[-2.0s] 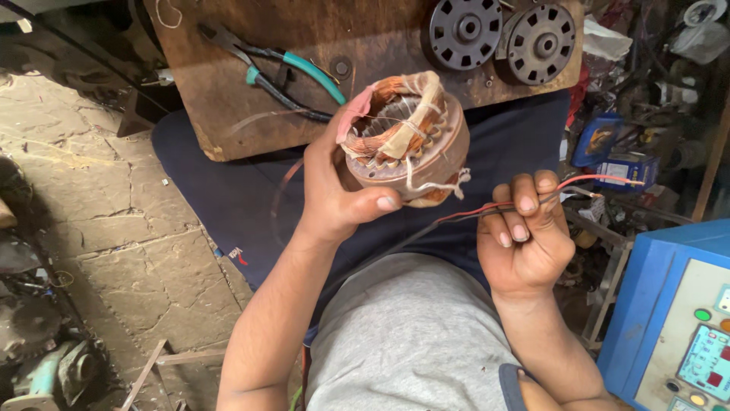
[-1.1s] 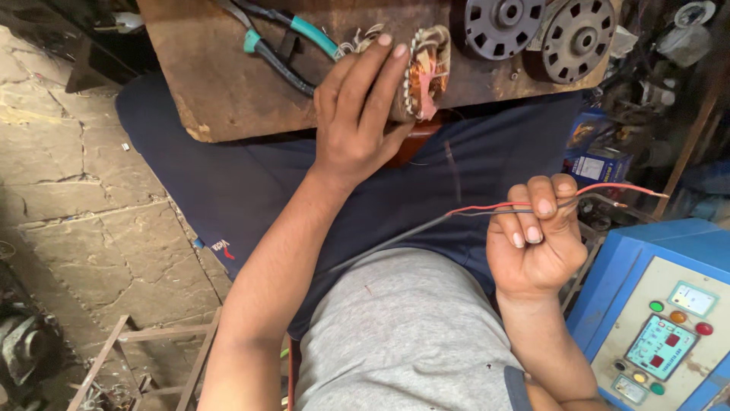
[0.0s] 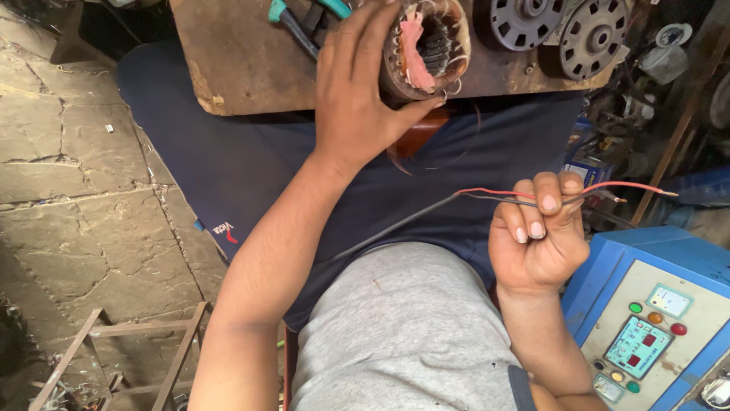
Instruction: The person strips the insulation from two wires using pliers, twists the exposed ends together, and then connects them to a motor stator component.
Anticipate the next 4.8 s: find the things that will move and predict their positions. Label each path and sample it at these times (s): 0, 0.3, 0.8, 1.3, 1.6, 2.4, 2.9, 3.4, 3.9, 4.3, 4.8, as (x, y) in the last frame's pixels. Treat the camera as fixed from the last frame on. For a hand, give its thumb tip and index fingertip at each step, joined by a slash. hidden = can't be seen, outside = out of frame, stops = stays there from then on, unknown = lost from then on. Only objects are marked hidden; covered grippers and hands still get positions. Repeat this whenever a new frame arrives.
copper-wound motor stator: (424, 49) (452, 50) (452, 44) (447, 48) stops
cable with red and black leads: (498, 196) (496, 195) (500, 190) (504, 191) (502, 190) (501, 188) (501, 191) (515, 191) stops
left hand: (434, 100)/(394, 11) (453, 101)/(421, 10) (448, 102)/(422, 0) (400, 65)/(399, 13) (438, 50)/(423, 26) (320, 8)/outside (398, 6)/outside (426, 102)/(503, 24) (401, 208)/(425, 169) (361, 157)/(347, 126) (476, 152)/(479, 140)

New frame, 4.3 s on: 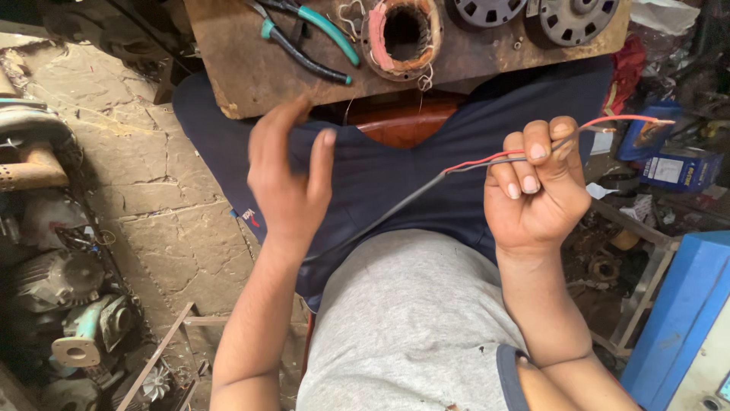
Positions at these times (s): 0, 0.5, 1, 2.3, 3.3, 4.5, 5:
cable with red and black leads: (484, 162) (479, 159) (480, 156) (424, 178) (391, 178) stops
left hand: (326, 133)/(305, 105) (381, 105)/(377, 92) outside (413, 174)/(417, 162) (339, 128)/(349, 121) (340, 122)/(350, 112) (348, 130)/(356, 119)
right hand: (560, 149)/(559, 145) (549, 146)/(547, 142) (548, 144)/(546, 140) (433, 167)/(441, 159) (443, 144)/(436, 139) stops

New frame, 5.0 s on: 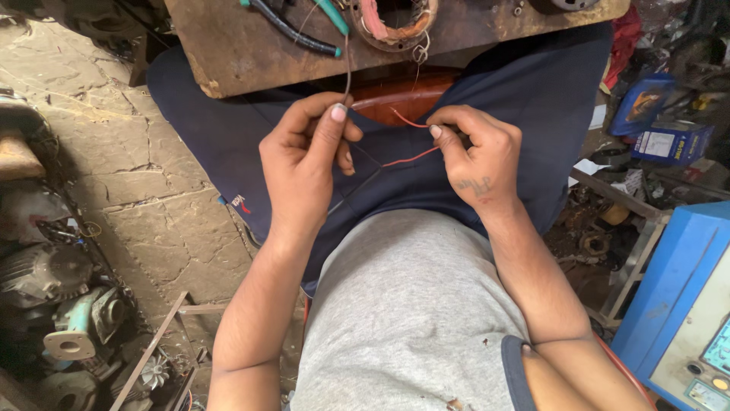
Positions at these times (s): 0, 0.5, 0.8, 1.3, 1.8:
left hand: (339, 111)/(347, 98) (377, 133)/(381, 120) (377, 114)/(382, 101) stops

